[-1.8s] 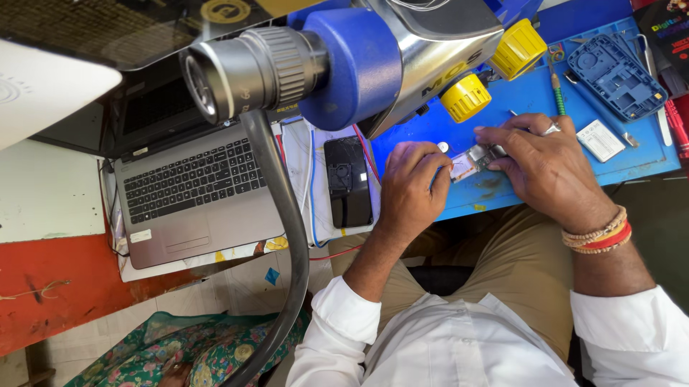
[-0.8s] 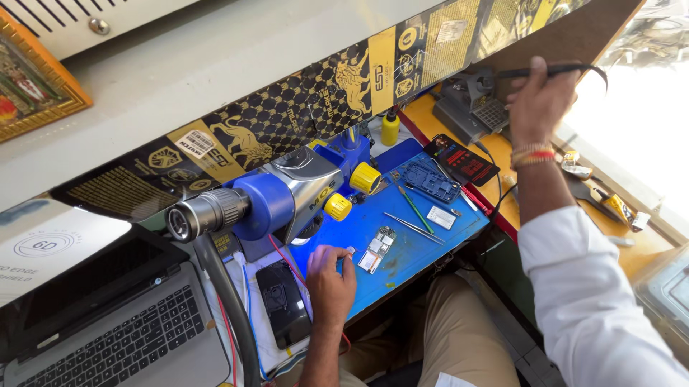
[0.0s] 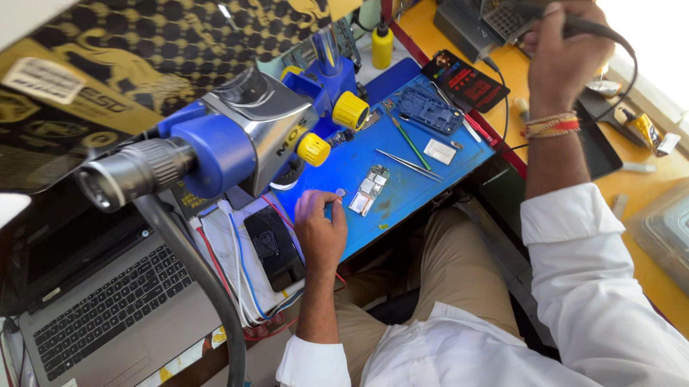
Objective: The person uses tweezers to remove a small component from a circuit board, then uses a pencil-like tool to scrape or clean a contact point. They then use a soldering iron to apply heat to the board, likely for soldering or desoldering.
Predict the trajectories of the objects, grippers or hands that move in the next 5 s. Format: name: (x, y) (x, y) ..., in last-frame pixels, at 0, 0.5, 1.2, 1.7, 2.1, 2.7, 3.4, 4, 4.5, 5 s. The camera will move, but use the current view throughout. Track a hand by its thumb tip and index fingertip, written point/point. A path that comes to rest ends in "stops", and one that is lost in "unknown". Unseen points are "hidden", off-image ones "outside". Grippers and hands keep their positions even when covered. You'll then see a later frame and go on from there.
soldering iron with dark grey handle: (551, 18) (602, 104) (612, 123) (609, 125) (609, 125) (609, 124) (612, 125) (618, 155) (608, 239) (634, 269)
left hand: (338, 199)/(333, 200) (413, 194)/(411, 190) (480, 152)/(482, 147) (480, 152)/(480, 148) (481, 149)/(480, 148) (481, 148)/(479, 145) (482, 148)/(481, 144) (466, 179)/(464, 177) (410, 269)/(408, 271) (384, 322)/(380, 326)
right hand: outside (614, 110)/(617, 103) (624, 131)/(629, 124) (620, 132)/(624, 127) (620, 132)/(623, 127) (619, 131)/(625, 126) (623, 133)/(628, 128) (622, 155)/(627, 143) (604, 234)/(619, 231) (646, 277)/(648, 275)

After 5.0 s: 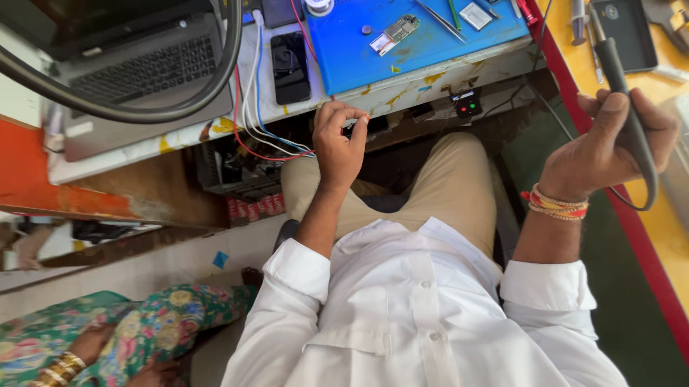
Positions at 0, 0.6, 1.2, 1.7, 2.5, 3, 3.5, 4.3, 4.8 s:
soldering iron with dark grey handle: (619, 88) (660, 105) (673, 115) (622, 60) (620, 97) (587, 63) (542, 52) (469, 33) (464, 2)
short thin piece of solder wire: hidden hidden (347, 97) (352, 84) (347, 78) (349, 71) (344, 51) hidden hidden
left hand: (363, 119)/(359, 119) (374, 107)/(371, 106) (376, 115)/(375, 115) (331, 69)/(333, 70) (341, 81)/(342, 82) (342, 69)/(344, 69) (338, 56)/(337, 56) (355, 32)/(353, 29) (368, 18)/(365, 14)
right hand: (627, 94)/(631, 97) (665, 111)/(679, 108) (681, 119)/(685, 114) (646, 106)/(619, 99) (629, 107)/(634, 101) (614, 100)/(595, 91) unknown

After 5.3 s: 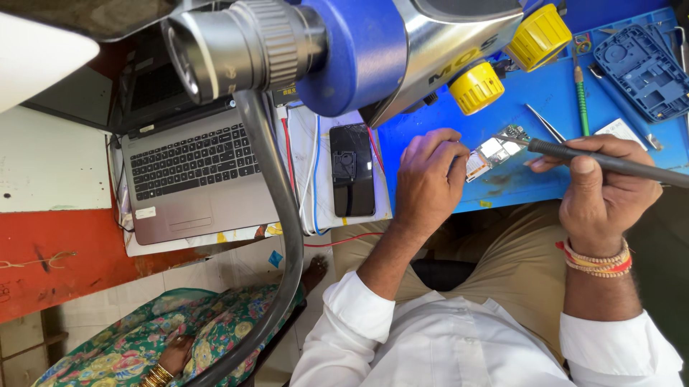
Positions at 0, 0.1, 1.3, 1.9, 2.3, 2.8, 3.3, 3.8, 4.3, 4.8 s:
soldering iron with dark grey handle: (594, 160) (593, 158) (574, 167) (573, 166) (576, 166) (592, 165) (587, 160) (560, 126) stops
right hand: (581, 157)/(578, 151) (584, 152)/(577, 146) (545, 151)/(551, 158) (542, 151)/(549, 157) (547, 151)/(552, 157) (569, 148)/(569, 157) (566, 140)/(570, 150) (533, 107)/(539, 112) (528, 105)/(532, 119) (527, 104)/(531, 116)

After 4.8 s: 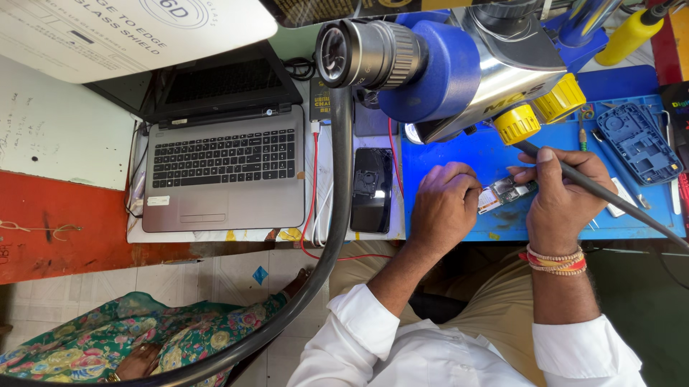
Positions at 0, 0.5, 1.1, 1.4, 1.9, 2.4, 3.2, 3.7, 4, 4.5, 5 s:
soldering iron with dark grey handle: (567, 172) (568, 171) (568, 171) (576, 178) (534, 266) (539, 255) stops
left hand: (477, 187)/(474, 191) (475, 187)/(474, 191) (475, 187)/(474, 191) (475, 188)/(473, 190) (436, 210)/(435, 209) (441, 215)/(438, 213) unknown
right hand: (545, 150)/(546, 161) (544, 149)/(545, 160) (543, 148)/(543, 160) (557, 158)/(558, 168) (507, 244)/(519, 244) (511, 234)/(514, 238) stops

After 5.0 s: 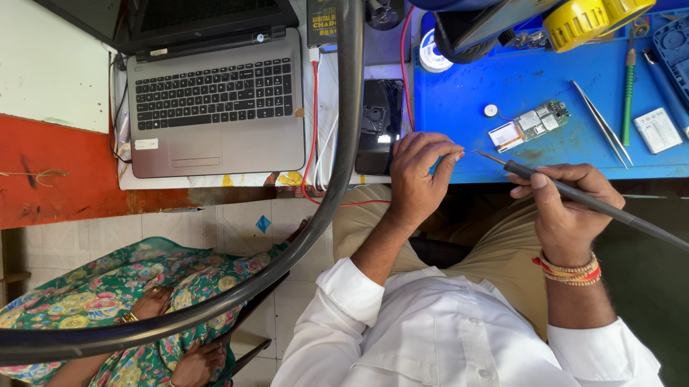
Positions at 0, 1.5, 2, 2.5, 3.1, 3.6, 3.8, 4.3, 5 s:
soldering iron with dark grey handle: (566, 190) (583, 181) (580, 177) (578, 177) (576, 177) (576, 179) (575, 178) (578, 177) (646, 175)
short thin piece of solder wire: (468, 152) (474, 139) (477, 140) (475, 141) (474, 139) (474, 141) (474, 141) (476, 141) hidden
left hand: (460, 152)/(457, 149) (463, 138)/(461, 135) (467, 139)/(464, 138) (468, 142)/(463, 141) (467, 141)/(462, 140) (466, 141)/(462, 140) (466, 142)/(461, 141) (467, 142)/(464, 142) (480, 142)/(479, 140)
right hand: (538, 168)/(538, 175) (554, 159)/(555, 166) (553, 156)/(553, 166) (551, 156)/(552, 166) (549, 155)/(551, 166) (548, 155)/(550, 166) (548, 155)/(550, 166) (550, 156)/(552, 166) (625, 148)/(619, 154)

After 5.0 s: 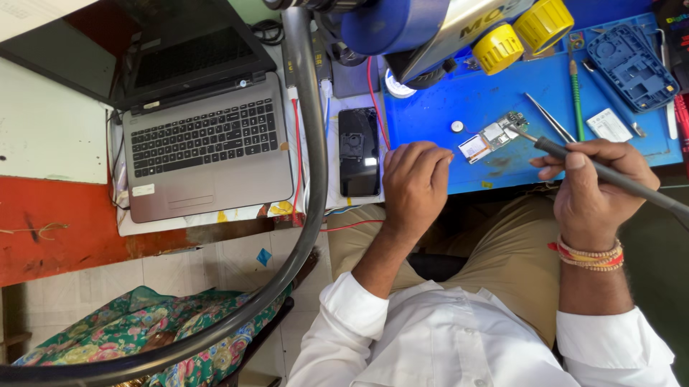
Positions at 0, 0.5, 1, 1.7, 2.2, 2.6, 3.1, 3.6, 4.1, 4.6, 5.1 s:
soldering iron with dark grey handle: (598, 171) (591, 138) (576, 133) stops
left hand: (447, 156)/(446, 155) (469, 137)/(468, 135) stops
right hand: (574, 148)/(572, 154) (561, 128)/(567, 128) (547, 119)/(553, 125) (538, 121)/(545, 126) (536, 118)/(546, 122) (536, 119)/(546, 122) (536, 125)/(544, 128) stops

